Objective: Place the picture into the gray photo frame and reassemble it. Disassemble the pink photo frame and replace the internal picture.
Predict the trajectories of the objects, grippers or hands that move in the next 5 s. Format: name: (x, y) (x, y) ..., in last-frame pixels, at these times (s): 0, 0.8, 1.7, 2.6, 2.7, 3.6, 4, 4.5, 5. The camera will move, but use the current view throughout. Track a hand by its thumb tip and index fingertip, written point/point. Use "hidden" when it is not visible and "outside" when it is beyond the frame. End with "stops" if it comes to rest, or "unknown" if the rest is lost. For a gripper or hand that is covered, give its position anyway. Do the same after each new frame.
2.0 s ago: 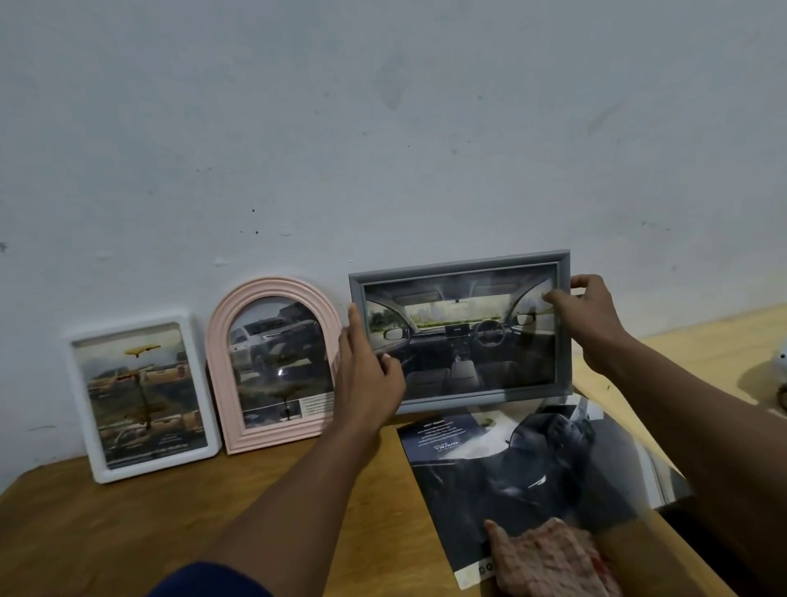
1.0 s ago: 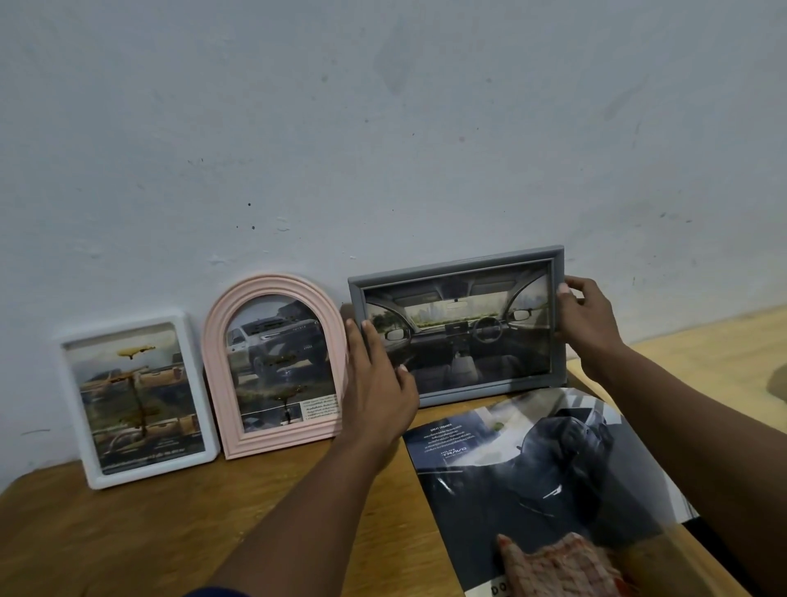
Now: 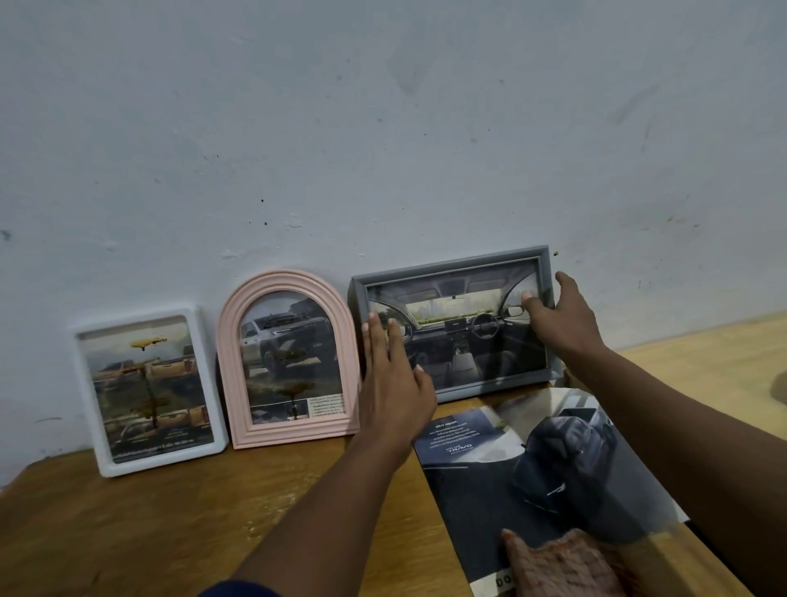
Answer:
pink arched photo frame: (290, 359) (274, 361) (263, 488) outside outside outside stops
brown arched backing board: hidden hidden hidden (315, 592) (317, 596) outside outside outside outside
arched car picture with dashboard print on back: (290, 357) (283, 356) (294, 445) hidden hidden hidden hidden hidden hidden
left hand: (421, 359)/(391, 311) (244, 388)/(211, 355) (213, 457)/(228, 447) (175, 506)/(196, 497) (191, 525)/(202, 493) (242, 523)/(232, 473) (239, 516)/(224, 475) (263, 541)/(221, 461) (226, 529)/(203, 459)
right hand: (525, 291)/(555, 273) (338, 363)/(350, 353) (347, 354)/(364, 331) (322, 504)/(338, 458) (323, 521)/(337, 471) (258, 513)/(283, 467) (243, 489)/(287, 457) (245, 468)/(276, 430) (255, 450)/(280, 425)

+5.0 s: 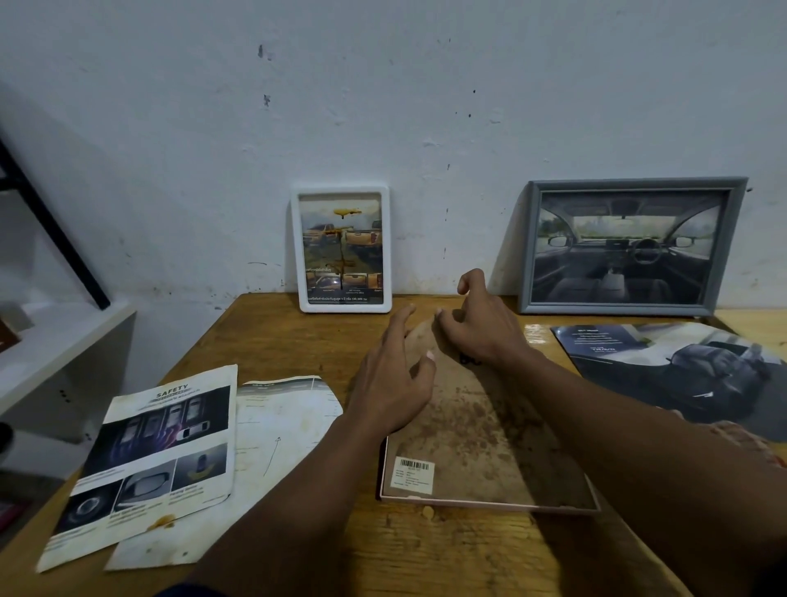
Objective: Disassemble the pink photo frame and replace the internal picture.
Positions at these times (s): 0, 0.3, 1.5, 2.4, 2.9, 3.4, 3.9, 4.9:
brown arched backing board: (477, 421) (478, 420) (633, 330) (596, 383) (611, 394) (610, 398) stops
arched car picture with dashboard print on back: hidden hidden (433, 412) (433, 412) (433, 412) (433, 412) (430, 412) (772, 358)
left hand: (434, 350)/(412, 301) (435, 350)/(407, 305) (595, 371)/(570, 311) (561, 401)/(533, 375) (614, 446)/(569, 373) (598, 423)/(570, 357) (397, 386)/(378, 348) (651, 368)/(655, 310)
right hand: (439, 308)/(460, 294) (437, 303)/(460, 287) (674, 282)/(683, 260) (667, 395)/(705, 372) (694, 475)/(743, 421) (695, 438)/(706, 408) (443, 395)/(461, 343) (750, 325)/(763, 277)

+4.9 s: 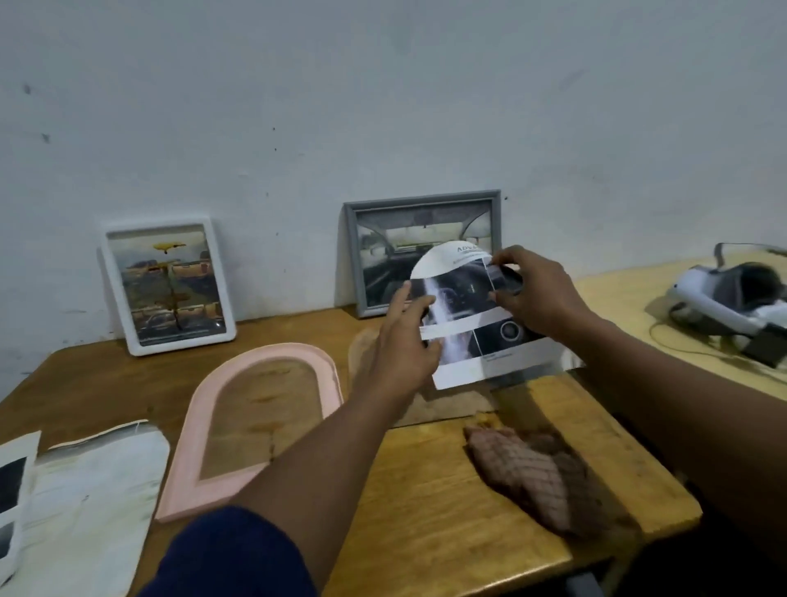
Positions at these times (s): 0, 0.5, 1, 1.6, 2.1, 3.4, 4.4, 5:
brown arched backing board: (433, 396) (433, 396) (433, 396) (433, 396) (433, 396) (433, 396) (433, 396) (407, 374)
arched car picture with dashboard print on back: (477, 318) (525, 357) (516, 353) (502, 364) stops
pickup truck picture with white back: (84, 515) (84, 515) (84, 515) (84, 515) (82, 530) (256, 421) (274, 418) (268, 417)
left hand: (439, 342)/(435, 297) (498, 360)/(485, 351) (452, 351)/(444, 324) (101, 443)/(88, 409) (58, 492)/(41, 453) (221, 427)/(210, 389) (250, 392)/(233, 362) (325, 410)/(305, 368)
right hand: (490, 297)/(493, 261) (508, 350)/(508, 344) (480, 338)/(476, 317) (137, 455)/(140, 409) (76, 508)/(112, 419) (282, 403)/(285, 379) (320, 361)/(334, 333) (409, 386)/(464, 333)

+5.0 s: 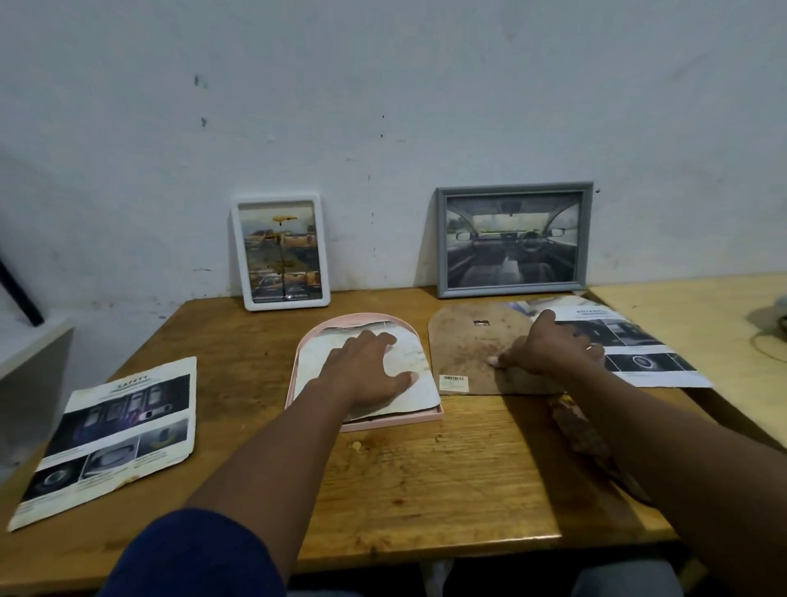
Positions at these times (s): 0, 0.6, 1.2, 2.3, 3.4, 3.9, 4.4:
pink arched photo frame: (364, 372) (364, 372) (364, 372) (364, 372) (360, 372) (394, 310) (384, 342)
brown arched backing board: (492, 350) (501, 304) (357, 368) (361, 377) (364, 371) hidden hidden
pickup truck picture with white back: (366, 372) (366, 372) hidden hidden hidden (401, 301) (381, 335)
left hand: (416, 371)/(396, 335) (411, 363)/(390, 326) (307, 350)/(297, 328) (339, 353)/(328, 318) (338, 347)/(323, 331) (378, 235)/(396, 269) (333, 342)/(327, 329)
right hand: (492, 361)/(548, 319) (508, 298)/(550, 265) (379, 358)/(410, 337) (353, 346)/(362, 324) (397, 321)/(412, 318) (425, 196)/(417, 202) (420, 332)/(428, 315)

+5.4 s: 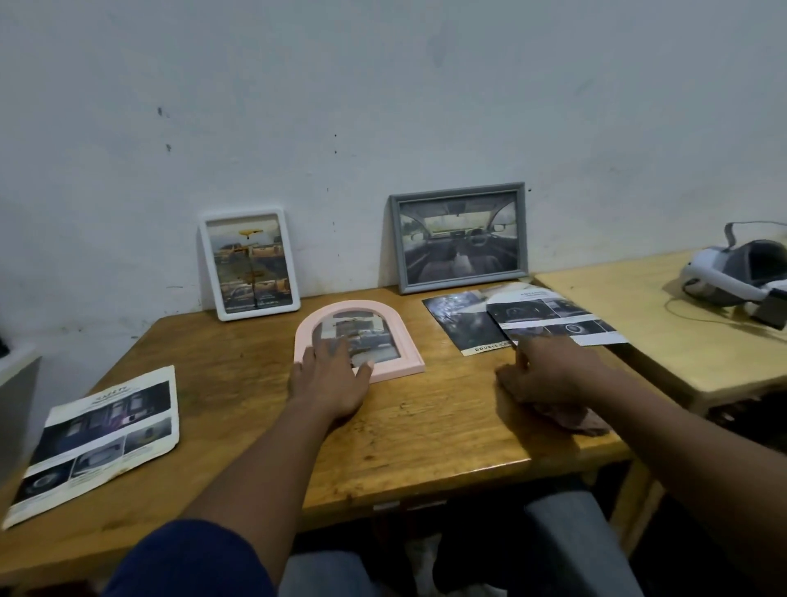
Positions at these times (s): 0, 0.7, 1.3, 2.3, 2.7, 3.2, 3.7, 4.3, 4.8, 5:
red checkered cloth: (566, 409) (388, 302) (336, 300) (331, 340) (327, 353) (375, 358) (381, 288) (395, 353) (345, 382) (363, 387)
left hand: (370, 360)/(345, 335) (316, 340)/(307, 309) (315, 338)/(302, 302) (314, 330)/(301, 305) (314, 331)/(302, 309) (311, 326)/(299, 310) (337, 323)/(320, 306) (329, 327)/(308, 318) (338, 321)/(323, 297) (368, 380)/(362, 344)
right hand: (499, 373)/(515, 368) (358, 295)/(366, 294) (344, 321)/(338, 310) (331, 372)/(316, 352) (322, 381)/(325, 359) (381, 363)/(365, 350) (371, 284)/(377, 289) (385, 369)/(375, 349) (385, 308)/(378, 301) (380, 337)/(382, 326)

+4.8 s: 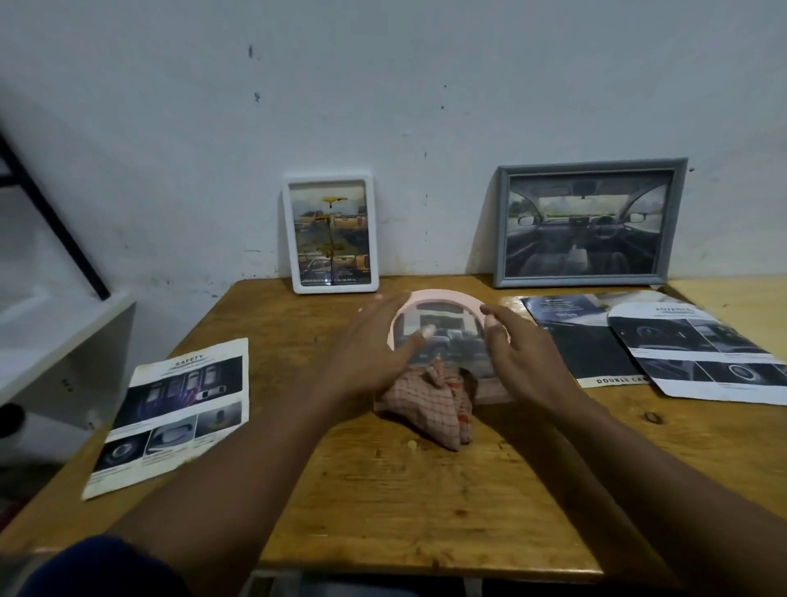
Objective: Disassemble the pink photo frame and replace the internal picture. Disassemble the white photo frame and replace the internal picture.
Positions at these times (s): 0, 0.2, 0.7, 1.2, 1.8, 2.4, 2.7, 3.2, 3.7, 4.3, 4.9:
pink arched photo frame: (440, 342) (436, 345) (439, 345) (438, 345) (441, 355) (442, 348) (437, 348) (433, 302) (441, 210) (438, 219) (436, 218)
pickup truck picture with white back: (441, 336) (436, 339) (439, 343) (438, 339) (441, 350) (442, 343) (437, 343) (433, 298) (441, 210) (438, 218) (436, 216)
red checkered cloth: (430, 399) (449, 408) (419, 376) (415, 325) (411, 301) (539, 378) (565, 431) (565, 431) (565, 431) hidden hidden
left hand: (431, 326)/(412, 290) (461, 405)/(454, 355) (418, 358)/(416, 319) (415, 285)/(402, 262) (392, 333)/(392, 306) (401, 323)/(390, 303) (390, 333)/(375, 336) (400, 292)/(389, 300) (419, 254)/(383, 219) (420, 261)/(396, 227) (340, 251)/(311, 225)
right hand: (490, 318)/(478, 304) (475, 348)/(475, 330) (475, 355)/(476, 327) (473, 348)/(469, 320) (420, 302)/(420, 297) (528, 355)/(528, 363) (503, 338)/(518, 342) (466, 304)/(487, 283) (464, 252)/(498, 206) (457, 260)/(480, 221) (366, 250)/(373, 225)

